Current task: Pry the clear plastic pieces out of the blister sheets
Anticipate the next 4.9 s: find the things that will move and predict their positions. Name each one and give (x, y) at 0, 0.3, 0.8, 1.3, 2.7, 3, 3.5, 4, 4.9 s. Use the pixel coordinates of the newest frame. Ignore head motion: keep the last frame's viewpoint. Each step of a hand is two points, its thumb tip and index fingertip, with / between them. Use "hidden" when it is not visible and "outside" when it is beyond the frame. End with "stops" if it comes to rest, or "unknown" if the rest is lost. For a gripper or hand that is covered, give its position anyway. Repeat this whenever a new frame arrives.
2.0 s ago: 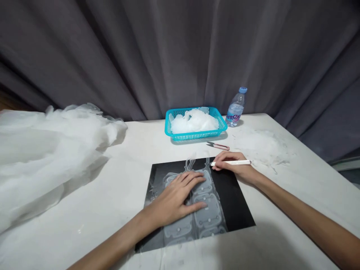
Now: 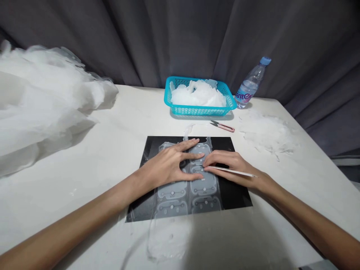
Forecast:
white-handled craft knife: (232, 172) (231, 175) (236, 169) (237, 165) (233, 181) (234, 139) (241, 152) (208, 150) (211, 139)
clear plastic piece: (200, 152) (200, 152) (200, 152) (200, 152) (199, 153) (202, 134) (190, 152) (190, 158) (199, 166)
left hand: (202, 179)/(202, 155) (201, 179)/(203, 155) (200, 178)/(203, 155) (201, 178)/(203, 155) (202, 177)/(199, 134) (201, 177)/(195, 130) (191, 133)/(193, 154) (198, 152)/(192, 155) (200, 159)/(190, 173)
right hand: (209, 170)/(206, 172) (211, 170)/(207, 174) (218, 168)/(214, 172) (216, 167)/(213, 170) (207, 169)/(200, 164) (214, 130)/(209, 134) (207, 157)/(196, 153) (194, 145)/(195, 151) (206, 130)/(206, 131)

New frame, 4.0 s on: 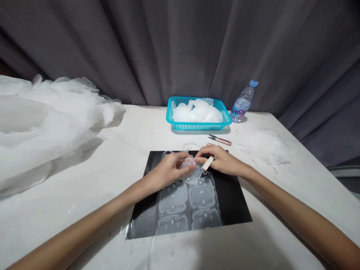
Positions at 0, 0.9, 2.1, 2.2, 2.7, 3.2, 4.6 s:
white-handled craft knife: (208, 164) (211, 153) (221, 160) (221, 160) (209, 104) (207, 174) (203, 178)
clear plastic piece: (191, 172) (200, 180) (194, 164) (196, 161) (196, 109) hidden hidden
clear plastic piece: (171, 163) (171, 163) hidden hidden (180, 161) stops
clear plastic piece: (173, 198) (173, 198) (173, 198) (173, 198) (173, 186) (175, 188) (177, 190)
left hand: (198, 166)/(193, 169) (200, 173)/(191, 187) (188, 155)/(189, 164) (187, 167)/(189, 162) (180, 193)/(185, 163) (178, 194)/(182, 169) (177, 193)/(180, 166)
right hand: (195, 160)/(196, 165) (206, 144)/(206, 145) (202, 161)/(203, 158) (203, 158)/(203, 157) (208, 96)/(206, 101) (186, 177)/(187, 178) (185, 179)/(182, 180)

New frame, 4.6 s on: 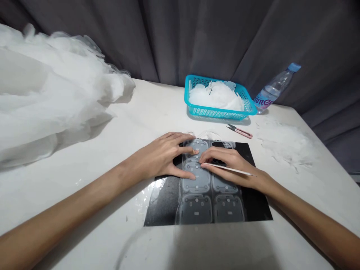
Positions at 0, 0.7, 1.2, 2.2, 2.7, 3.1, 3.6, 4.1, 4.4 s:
white-handled craft knife: (227, 169) (232, 172) (233, 165) (233, 183) (247, 132) (251, 155) (204, 137) (201, 133) (202, 136)
clear plastic piece: (196, 150) (196, 150) (196, 150) (196, 150) (205, 131) (191, 153) (192, 154) (192, 157) (194, 158)
left hand: (194, 181)/(195, 153) (195, 181)/(196, 153) (193, 179)/(195, 152) (195, 161)/(182, 165) (195, 148)/(180, 157) (198, 148)/(198, 150) (197, 147)/(199, 153) (197, 149)/(196, 160) (198, 150)/(189, 164)
right hand: (206, 168)/(202, 167) (211, 166)/(209, 171) (212, 165)/(210, 167) (202, 165)/(195, 163) (219, 125)/(215, 130) (215, 144)/(201, 147) (191, 137)/(194, 145) (185, 142)/(195, 146) (185, 143)/(196, 148)

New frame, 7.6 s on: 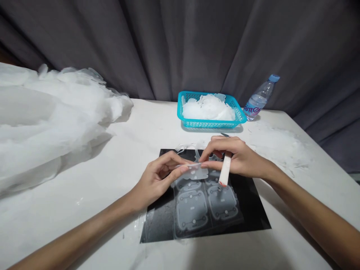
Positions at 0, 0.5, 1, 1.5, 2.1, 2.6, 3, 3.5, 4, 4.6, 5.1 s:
white-handled craft knife: (225, 170) (226, 178) (225, 197) (227, 203) (226, 192) (307, 135) (283, 167) (257, 184) (250, 186) (249, 188) (247, 194)
clear plastic piece: (194, 171) (197, 172) (199, 178) (199, 178) (203, 177) (285, 139) hidden hidden hidden hidden hidden
left hand: (188, 168)/(186, 170) (189, 170)/(185, 175) (187, 179)/(195, 176) (191, 180)/(194, 178) (190, 179)/(193, 170) (205, 203)/(209, 169) (217, 195)/(212, 165) (206, 209)/(220, 173) (214, 191)/(218, 176) (216, 197)/(215, 173) (216, 197)/(213, 172)
right hand: (202, 169)/(202, 166) (204, 171)/(207, 170) (205, 170)/(208, 179) (207, 172)/(209, 183) (211, 169)/(212, 173) (299, 130)/(305, 135) (287, 156)/(245, 161) (231, 182)/(229, 182) (225, 186)/(223, 187) (225, 187)/(223, 188) (227, 190)/(220, 190)

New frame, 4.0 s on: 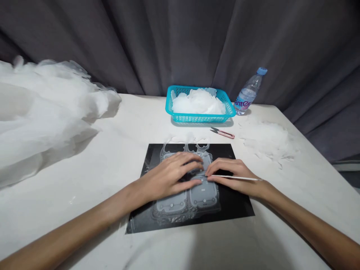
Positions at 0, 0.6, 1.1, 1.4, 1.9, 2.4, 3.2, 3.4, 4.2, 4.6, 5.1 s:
white-handled craft knife: (233, 178) (233, 180) (231, 186) (235, 183) (239, 180) (233, 187) (246, 138) (241, 158) (212, 153) (210, 167) (226, 153)
clear plastic blister sheet: (187, 182) (188, 185) (188, 183) (188, 183) (188, 183) (188, 183) (188, 183) (188, 183) (188, 185) (191, 189) (190, 187)
clear plastic piece: (202, 162) (201, 162) (201, 161) (201, 161) (201, 161) (201, 161) (211, 137) (197, 159) (192, 171) (196, 182) (194, 171)
left hand: (200, 185)/(205, 170) (203, 190)/(203, 168) (202, 190)/(201, 167) (202, 190)/(202, 166) (202, 189)/(203, 164) (201, 187)/(202, 164) (203, 188)/(196, 145) (187, 142)/(191, 163) (199, 163)/(194, 167) (200, 182)/(198, 185) (198, 161)/(194, 165)
right hand: (210, 179)/(208, 180) (210, 180)/(208, 181) (211, 183)/(205, 183) (214, 180)/(208, 181) (218, 181)/(213, 180) (212, 183)/(207, 182) (225, 129)/(221, 136) (210, 162)/(200, 159) (199, 160)/(202, 165) (202, 157)/(204, 161) (207, 152)/(205, 155)

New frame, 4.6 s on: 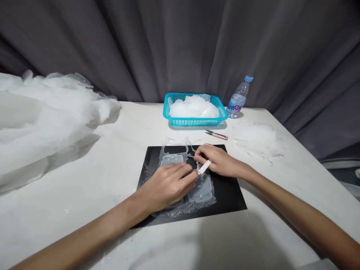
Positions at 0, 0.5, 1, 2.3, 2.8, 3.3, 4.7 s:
white-handled craft knife: (205, 167) (218, 152) (215, 153) (211, 105) (204, 173) stops
clear plastic blister sheet: (187, 187) (186, 184) (186, 184) (184, 180) (184, 185) stops
clear plastic piece: (191, 180) (189, 169) (190, 167) (195, 106) hidden hidden hidden
clear plastic piece: (173, 160) hidden hidden (173, 166) stops
left hand: (194, 179)/(193, 183) (192, 160)/(189, 164) (190, 155)/(187, 159) (172, 188)/(179, 169) (175, 190)/(177, 169) (178, 190)/(179, 167) (177, 191)/(180, 167)
right hand: (197, 157)/(199, 161) (200, 151)/(199, 155) (196, 156)/(200, 158) (208, 98)/(206, 106) (182, 180)/(183, 179) (182, 181)/(182, 181) (185, 180)/(184, 182)

